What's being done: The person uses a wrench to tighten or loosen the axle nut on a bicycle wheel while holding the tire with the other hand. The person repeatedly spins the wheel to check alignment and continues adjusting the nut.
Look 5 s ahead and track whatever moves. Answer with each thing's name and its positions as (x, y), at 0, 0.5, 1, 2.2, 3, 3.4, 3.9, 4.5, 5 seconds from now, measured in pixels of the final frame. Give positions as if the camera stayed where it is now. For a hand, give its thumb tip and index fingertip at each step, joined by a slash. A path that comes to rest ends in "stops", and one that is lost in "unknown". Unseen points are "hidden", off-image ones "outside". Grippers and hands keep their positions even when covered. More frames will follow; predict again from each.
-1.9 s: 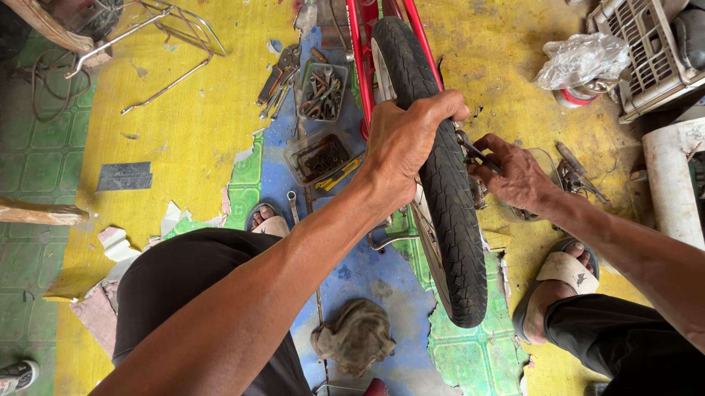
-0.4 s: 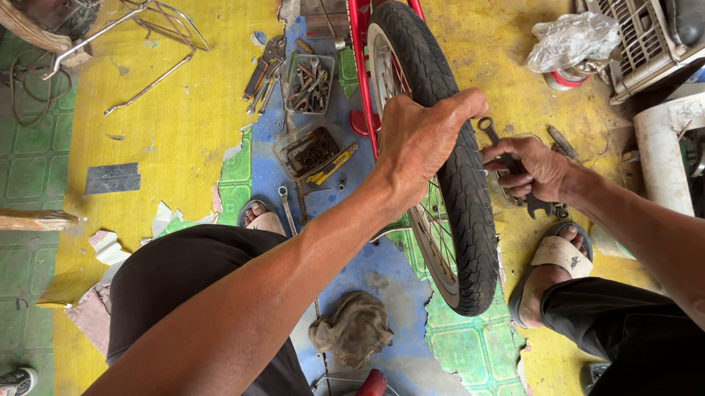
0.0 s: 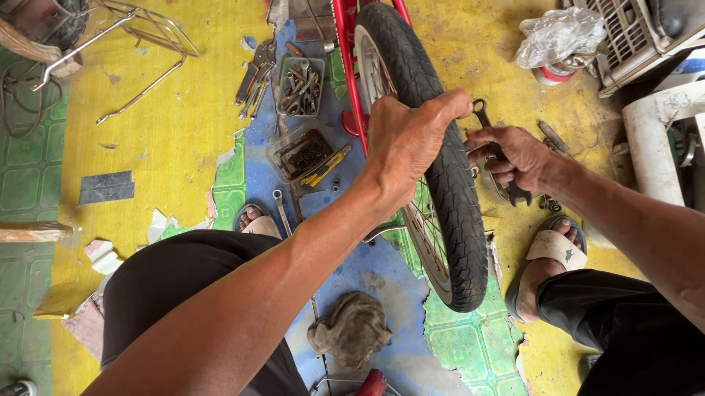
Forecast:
red bicycle with black-tired wheel: (443, 165) (451, 165) (462, 170) (472, 188) (476, 173) (471, 166) (468, 157) (477, 150) (482, 160)
dark combination wrench: (499, 153) (502, 99) (548, 117) (511, 189) (524, 155) (486, 162) (495, 180) (503, 186) (492, 176)
left hand: (461, 106)/(444, 137) (467, 108)/(453, 138) (484, 120)/(459, 157) (495, 126)/(489, 155) (500, 103)/(494, 119) (500, 104)/(490, 119) (490, 85)/(482, 91) (500, 83)/(493, 93) (504, 99)/(498, 112)
right hand: (473, 135)/(472, 148) (483, 89)/(475, 102) (528, 118)/(516, 129) (468, 200)/(494, 194) (521, 150)/(496, 163) (479, 175)/(473, 154) (468, 174)/(472, 176) (489, 161)/(485, 172) (473, 158)/(468, 167)

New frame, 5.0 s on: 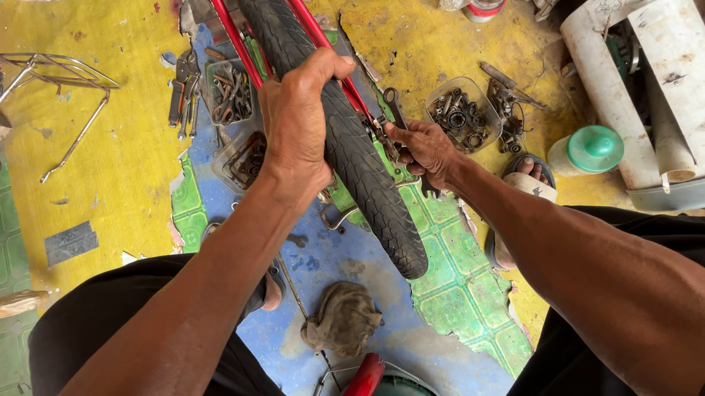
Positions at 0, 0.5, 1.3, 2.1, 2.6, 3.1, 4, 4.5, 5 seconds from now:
red bicycle with black-tired wheel: (344, 137) (341, 144) (338, 138) (351, 140) (352, 147) (342, 157) (336, 144) (321, 149) (260, 190)
dark combination wrench: (410, 141) (411, 143) hidden hidden hidden (501, 70) (467, 39) (443, 53) (401, 96)
left hand: (340, 65)/(342, 80) (338, 62)/(338, 73) (345, 79)/(347, 47) (336, 80)/(349, 40) (355, 106)/(359, 97) (344, 80)/(313, 94) (339, 97)/(300, 61) (329, 86)/(269, 58) (273, 126)/(245, 100)
right hand: (385, 127)/(385, 137) (399, 125)/(389, 138) (366, 205)/(376, 217) (385, 206)/(394, 215) (395, 223)/(402, 229) (473, 53)/(487, 70) (454, 20)/(473, 53) (426, 35)/(436, 57) (383, 89)/(410, 109)

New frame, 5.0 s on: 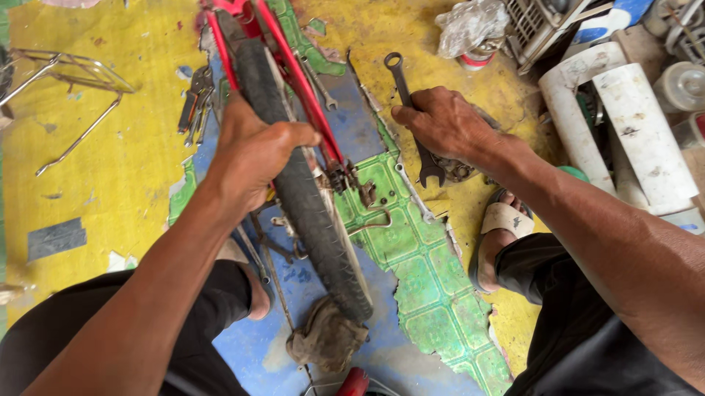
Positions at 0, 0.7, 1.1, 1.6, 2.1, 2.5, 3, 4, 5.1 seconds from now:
dark combination wrench: (412, 119) (316, 86) (271, 65) (271, 66) (269, 67) (264, 68) stops
left hand: (314, 129)/(292, 107) (332, 94)/(295, 77) (282, 51)/(291, 75) (284, 53)/(281, 87) (283, 62)/(289, 92) (275, 61)/(271, 87) (277, 59)/(275, 85) (277, 59)/(272, 83) (275, 54)/(283, 69)
right hand: (398, 112)/(418, 131) (319, 99)/(325, 95) (347, 76)/(342, 90) (375, 141)/(367, 143) (354, 162)/(355, 159) (350, 160)/(351, 158) (357, 174)/(357, 158) (350, 173)/(353, 163) (352, 165)/(351, 162)

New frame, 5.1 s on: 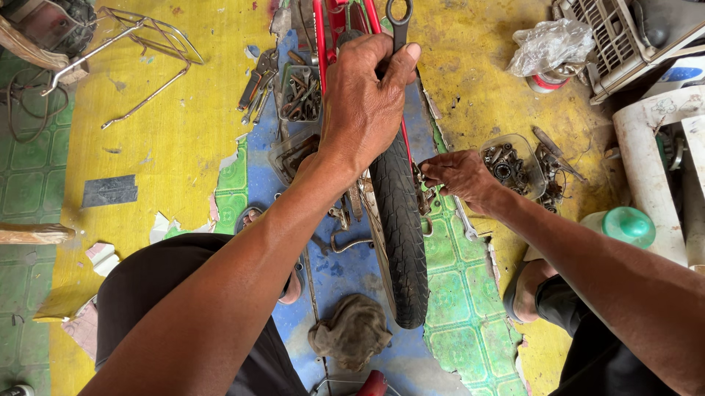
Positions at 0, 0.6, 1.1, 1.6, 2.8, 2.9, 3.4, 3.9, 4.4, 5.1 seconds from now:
dark combination wrench: (398, 57) (398, 54) (397, 56) (398, 57) (398, 55) (398, 55) (397, 53) (396, 53) (405, 54) (419, 76)
left hand: (417, 49)/(411, 64) (418, 45)/(407, 73) (416, 49)/(412, 62) (418, 47)/(410, 67) (417, 45)/(410, 66) (417, 45)/(405, 70) (417, 43)/(406, 69) (416, 42)/(404, 71) (428, 48)/(413, 77) (439, 73)/(420, 84)
right hand: (425, 170)/(421, 166) (425, 180)/(423, 169) (422, 171)/(423, 176) (435, 154)/(425, 177) (437, 147)/(423, 171) (436, 149)/(424, 180) (433, 150)/(422, 169) (426, 151)/(419, 169) (417, 169)/(411, 174) (438, 168)/(424, 165)

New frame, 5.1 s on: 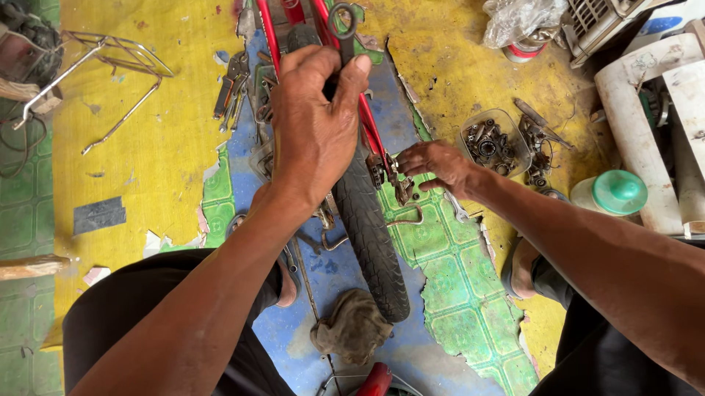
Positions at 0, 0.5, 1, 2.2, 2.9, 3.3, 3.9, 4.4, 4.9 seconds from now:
red bicycle with black-tired wheel: (350, 181) (353, 180) (351, 181) (347, 178) (348, 184) (348, 188) (351, 185) (359, 209) (372, 243)
dark combination wrench: (350, 68) (345, 63) (345, 64) (345, 63) (347, 84) (357, 85) (424, 165) (431, 232) (439, 212)
left hand: (368, 63)/(356, 76) (362, 58)/(354, 69) (365, 60)/(355, 63) (360, 62)/(346, 58) (360, 56)/(342, 57) (364, 59)/(342, 65) (356, 88)/(359, 88) (374, 132)/(302, 131) (372, 156)/(366, 155)
right hand: (406, 156)/(395, 155) (402, 151)/(395, 165) (405, 148)/(396, 160) (401, 148)/(398, 173) (408, 88)/(400, 96) (369, 119)/(369, 118) (409, 188)/(405, 179) (406, 216)/(409, 214) (404, 201)/(413, 207)

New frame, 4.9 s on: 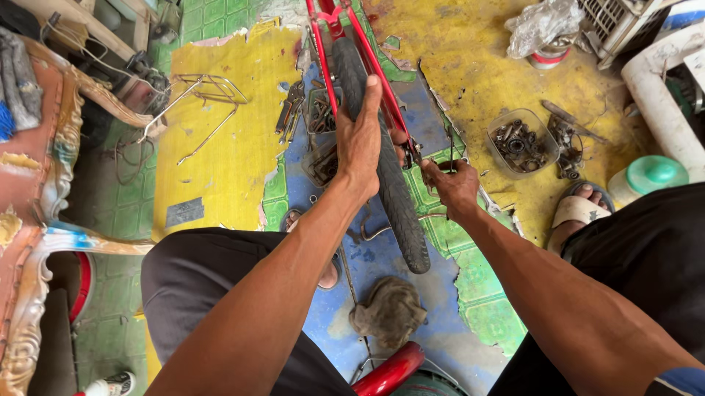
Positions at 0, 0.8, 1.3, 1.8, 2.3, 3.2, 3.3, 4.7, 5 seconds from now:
red bicycle with black-tired wheel: (382, 156) (390, 169) (385, 166) (378, 167) (380, 167) (377, 182) (379, 181) (375, 177) (374, 173)
dark combination wrench: (452, 171) (452, 169) (446, 169) (441, 152) (457, 157) (494, 151) (497, 146) (433, 160) (429, 162)
left hand: (375, 78)/(379, 99) (378, 112)/(380, 121) (375, 111)/(382, 122) (371, 108)/(375, 122) (373, 110)/(372, 119) (366, 108)/(373, 121) (367, 104)/(376, 115) (368, 107)/(377, 125) (368, 108)/(377, 124)
right hand: (421, 161)/(430, 169) (427, 174)/(433, 180) (424, 176)/(433, 184) (431, 167)/(425, 154) (445, 150)/(440, 152) (487, 136)/(470, 147) (485, 127)/(476, 142) (415, 159)/(411, 156) (402, 150)/(412, 166)

